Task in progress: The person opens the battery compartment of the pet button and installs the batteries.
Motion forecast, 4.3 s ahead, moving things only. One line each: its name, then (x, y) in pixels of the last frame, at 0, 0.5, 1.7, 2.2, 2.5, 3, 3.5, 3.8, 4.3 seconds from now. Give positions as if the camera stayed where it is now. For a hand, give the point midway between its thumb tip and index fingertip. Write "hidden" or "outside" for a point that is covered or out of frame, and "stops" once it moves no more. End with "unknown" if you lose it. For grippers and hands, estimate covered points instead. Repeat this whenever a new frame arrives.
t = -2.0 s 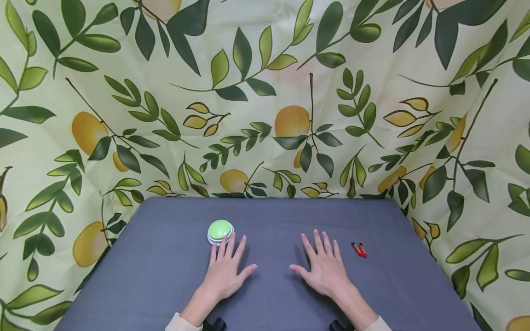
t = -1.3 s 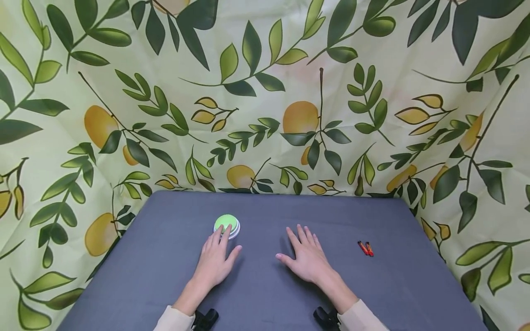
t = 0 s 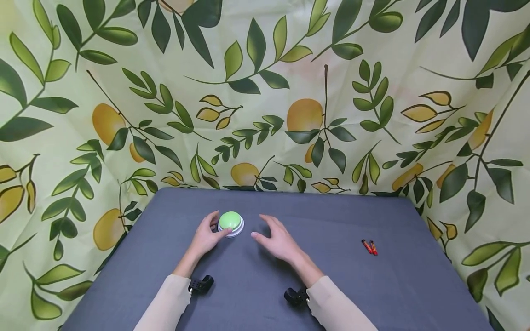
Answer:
green and white pet button: (231, 223) (231, 223) (238, 233) (241, 232) (245, 230) (251, 229) (258, 228) (264, 229) (276, 231)
left hand: (225, 223) (226, 223) (236, 233) (239, 231) (244, 230) (250, 228) (256, 227) (262, 228) (275, 231)
right hand: (257, 226) (252, 224) (244, 230) (246, 232) (251, 230) (257, 229) (265, 228) (271, 229) (283, 232)

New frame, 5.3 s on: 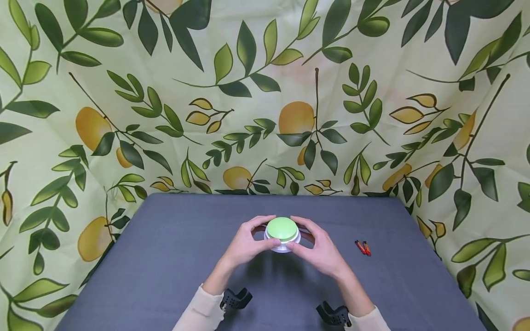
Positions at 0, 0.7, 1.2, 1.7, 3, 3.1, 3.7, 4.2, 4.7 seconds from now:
left hand: (281, 231) (280, 228) (278, 225) (278, 227) (285, 235) (285, 234) (283, 229) (291, 237) (291, 241)

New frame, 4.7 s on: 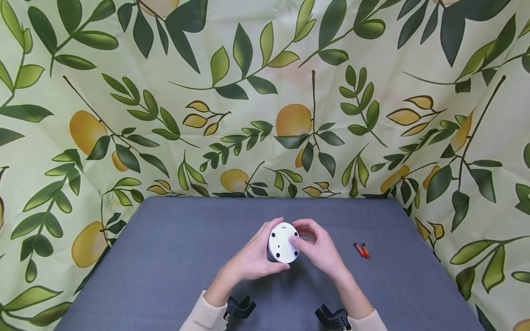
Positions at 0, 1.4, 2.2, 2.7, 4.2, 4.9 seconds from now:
white battery cover: (285, 233) (290, 237) (300, 229) (310, 227) (315, 234) (315, 235)
right hand: (293, 235) (293, 238) (302, 230) (312, 227) (318, 233) (334, 235)

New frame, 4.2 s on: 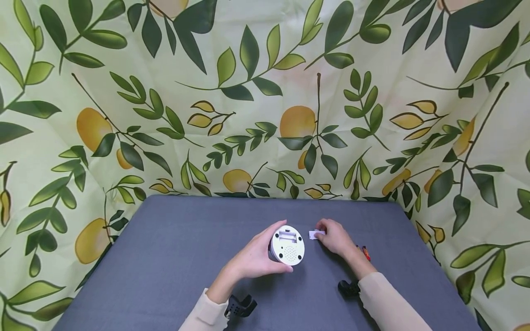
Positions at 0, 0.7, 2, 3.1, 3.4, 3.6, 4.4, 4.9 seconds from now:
red and black battery: (366, 253) hidden (365, 251) (345, 241) (335, 239) (327, 237) (308, 231) (297, 232)
right hand: (319, 234) (335, 237) (370, 254) (349, 244) (339, 244) (332, 243) (310, 236) (297, 237)

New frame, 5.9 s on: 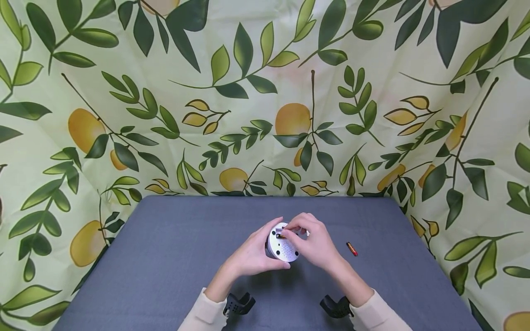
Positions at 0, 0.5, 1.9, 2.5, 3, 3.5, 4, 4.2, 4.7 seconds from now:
right hand: (287, 235) (287, 229) (290, 242) (314, 254) (335, 251) (352, 250) stops

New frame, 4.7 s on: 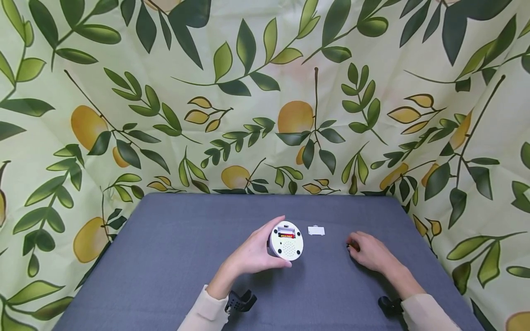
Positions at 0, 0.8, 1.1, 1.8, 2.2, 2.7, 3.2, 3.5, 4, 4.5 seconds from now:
red and black battery: (350, 247) (339, 244) (335, 240) (324, 232) (316, 230) (305, 225) (292, 227) stops
right hand: (353, 249) (341, 243) (337, 239) (327, 230) (319, 227) (310, 225) (297, 229) (296, 231) stops

